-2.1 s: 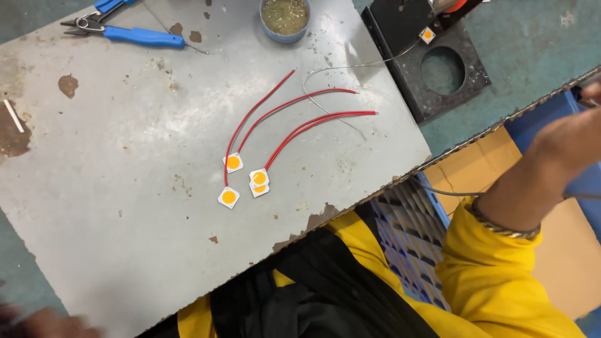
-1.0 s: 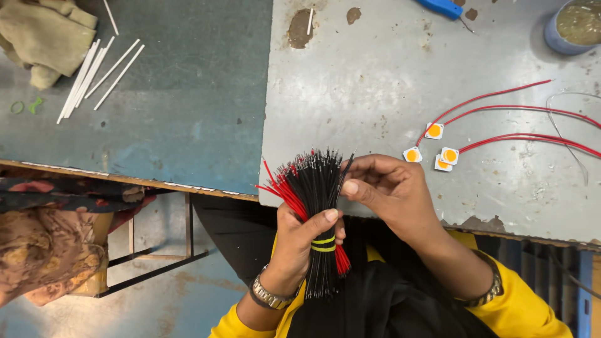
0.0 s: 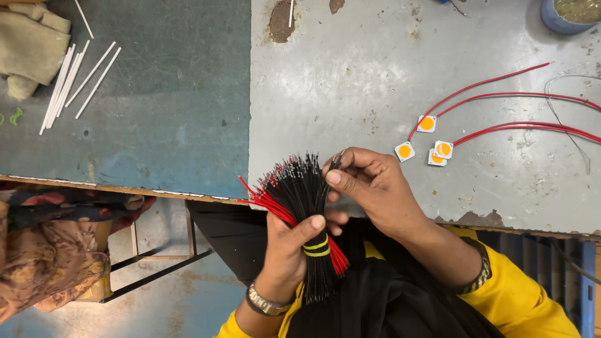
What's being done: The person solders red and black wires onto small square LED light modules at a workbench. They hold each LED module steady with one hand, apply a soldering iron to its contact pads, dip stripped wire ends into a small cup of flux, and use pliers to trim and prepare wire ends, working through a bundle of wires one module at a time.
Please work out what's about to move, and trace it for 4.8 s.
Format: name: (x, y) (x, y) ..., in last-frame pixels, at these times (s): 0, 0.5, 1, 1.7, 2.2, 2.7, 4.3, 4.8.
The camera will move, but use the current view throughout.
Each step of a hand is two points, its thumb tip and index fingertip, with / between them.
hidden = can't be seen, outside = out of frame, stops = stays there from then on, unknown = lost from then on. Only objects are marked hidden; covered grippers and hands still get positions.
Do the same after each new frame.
bundle of red and black wires: (305, 218) (298, 221) (290, 220) (180, 144) stops
small bunch of black wires: (332, 174) (339, 195) (407, 179) (453, 145) (318, 180) hidden (345, 153) (340, 232)
blue-handled cutting pliers: hidden hidden hidden hidden hidden hidden outside (417, 251)
left hand: (320, 215)/(320, 185) (322, 216)/(312, 201) (320, 229)/(305, 209) (427, 201)/(437, 154) (423, 203)/(450, 170) (428, 199)/(457, 180) (352, 153)/(356, 152) (352, 232)/(354, 227)
right hand: (332, 177)/(334, 181) (351, 180)/(348, 181) (492, 132)/(479, 137) (554, 142)/(529, 127) (540, 142)/(515, 115) (543, 139)/(514, 100) outside (416, 267)/(391, 242)

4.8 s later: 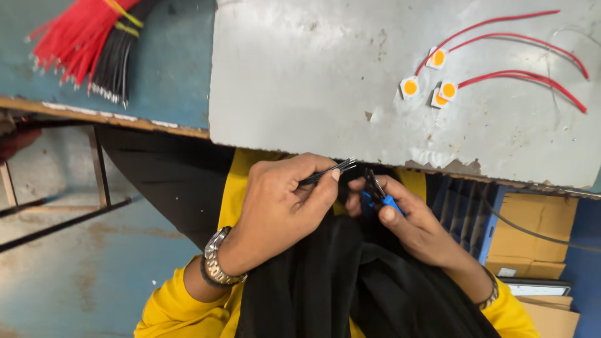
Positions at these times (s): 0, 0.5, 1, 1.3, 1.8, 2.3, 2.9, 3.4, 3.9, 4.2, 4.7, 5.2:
left hand: (334, 174)/(335, 171) (351, 167)/(356, 166) (351, 166)/(359, 164) (351, 170)/(359, 165) (350, 173)/(360, 167) (347, 173)/(358, 166) (353, 176)/(361, 170) stops
right hand: (385, 211)/(357, 189) (375, 201)/(352, 176) (372, 199)/(352, 177) (373, 201)/(353, 180) (373, 203)/(352, 183) stops

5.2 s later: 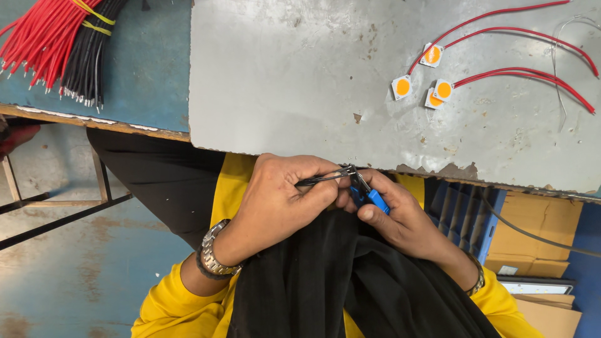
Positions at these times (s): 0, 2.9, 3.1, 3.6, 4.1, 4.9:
small bunch of black wires: (313, 180) (459, 49) (543, 124) (475, 106) outside (411, 20)
blue-handled cutting pliers: (367, 194) hidden hidden outside stops
small blue flux cup: hidden hidden hidden outside outside (473, 10)
left hand: (335, 182)/(343, 179) (399, 95)/(402, 66) (499, 143)/(503, 124) (474, 124)/(478, 114) outside (427, 26)/(416, 33)
right hand: (358, 211)/(342, 186) (528, 87)/(584, 1) (521, 126)/(580, 72) (471, 114)/(515, 79) outside (453, 52)/outside

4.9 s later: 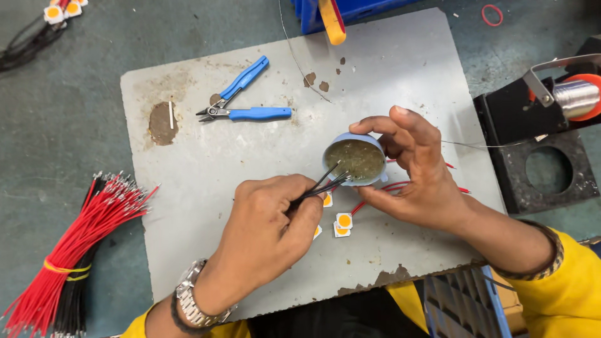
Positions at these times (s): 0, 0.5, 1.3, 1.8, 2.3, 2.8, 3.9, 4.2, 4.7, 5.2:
small bunch of black wires: (305, 195) (309, 201) (311, 209) (306, 209) (301, 205) (303, 207) (298, 206) (292, 201) (288, 198) (287, 196)
small blue flux cup: (355, 160) (351, 165) (343, 185) (347, 169) (345, 175) (341, 183) stops
left hand: (317, 199)/(316, 199) (326, 199)/(320, 197) (329, 209)/(322, 209) (325, 208)/(317, 208) (321, 206)/(312, 206) (322, 208)/(314, 205) (322, 206)/(313, 204) (315, 201)/(304, 204) (312, 193)/(304, 199) (311, 191)/(302, 197)
right hand: (358, 187)/(396, 113) (356, 193)/(390, 123) (346, 208)/(369, 167) (351, 191)/(381, 136) (350, 200)/(384, 132) (344, 212)/(377, 144) (344, 210)/(372, 137) (344, 211)/(379, 137) (345, 210)/(373, 143) (345, 209)/(372, 138)

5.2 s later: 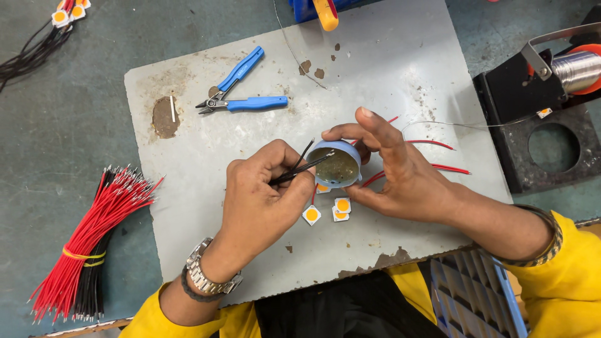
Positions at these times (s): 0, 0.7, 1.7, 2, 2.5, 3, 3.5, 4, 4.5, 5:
small bunch of black wires: (284, 177) (261, 185) (266, 273) (277, 274) (264, 285) (264, 271) (264, 271) (259, 266) stops
small blue flux cup: (334, 164) (386, 102) stops
blue-handled soldering iron: hidden hidden hidden hidden (329, 195) (336, 211) (341, 213) (545, 193) (440, 244) (418, 256)
square LED module with red wire: (311, 215) (311, 215) (311, 215) (317, 215) (314, 214) (309, 229) (314, 229) stops
left hand: (307, 172)/(299, 178) (270, 179)/(266, 177) (301, 253)/(299, 249) (314, 249)/(308, 252) (297, 263)/(291, 265) (301, 262)/(293, 260) (306, 258)/(295, 261) (307, 252)/(296, 250) (305, 250)/(299, 248) (305, 252)/(301, 246)
right hand: (343, 190)/(360, 113) (405, 115)/(437, 42) unknown

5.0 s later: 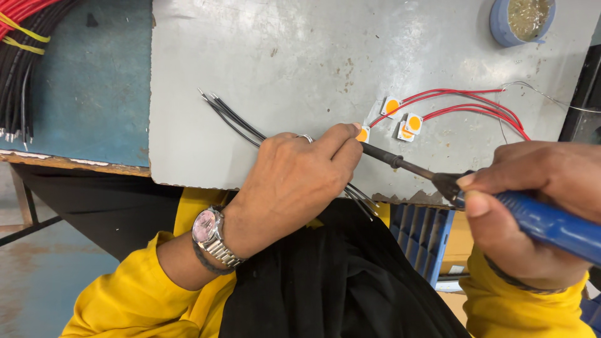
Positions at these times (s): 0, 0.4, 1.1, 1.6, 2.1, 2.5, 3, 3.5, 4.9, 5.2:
small bunch of black wires: (282, 154) (284, 157) (252, 140) (282, 153) (288, 155) (293, 155) (283, 154) (282, 154) (278, 154) (274, 153)
blue-handled soldering iron: (484, 197) (493, 199) (525, 124) (437, 130) (489, 146) (485, 150) (504, 156) (495, 198) (583, 149) (593, 104)
square LED module with red wire: (362, 134) (359, 136) (342, 87) (332, 61) stops
square LED module with red wire: (392, 107) (392, 107) (392, 107) (392, 107) (392, 107) (392, 107) (361, 135) (363, 135) (358, 137) (358, 138)
left hand: (339, 158)/(338, 151) (338, 161)/(337, 153) (323, 131)/(321, 109) (331, 146)/(336, 132) (347, 150)/(349, 144) (344, 156)/(347, 147) (334, 164)/(329, 159) (336, 166)/(332, 158) (335, 161)/(327, 157) (337, 160)/(328, 154)
right hand: (472, 186)/(486, 183) (483, 182)/(495, 181) (506, 150)/(522, 113) (409, 149)/(430, 129) (449, 161)/(489, 151) (447, 162)/(486, 152) (495, 186)/(526, 157) (507, 192)/(510, 186) (600, 157)/(587, 152) (590, 125)/(579, 126)

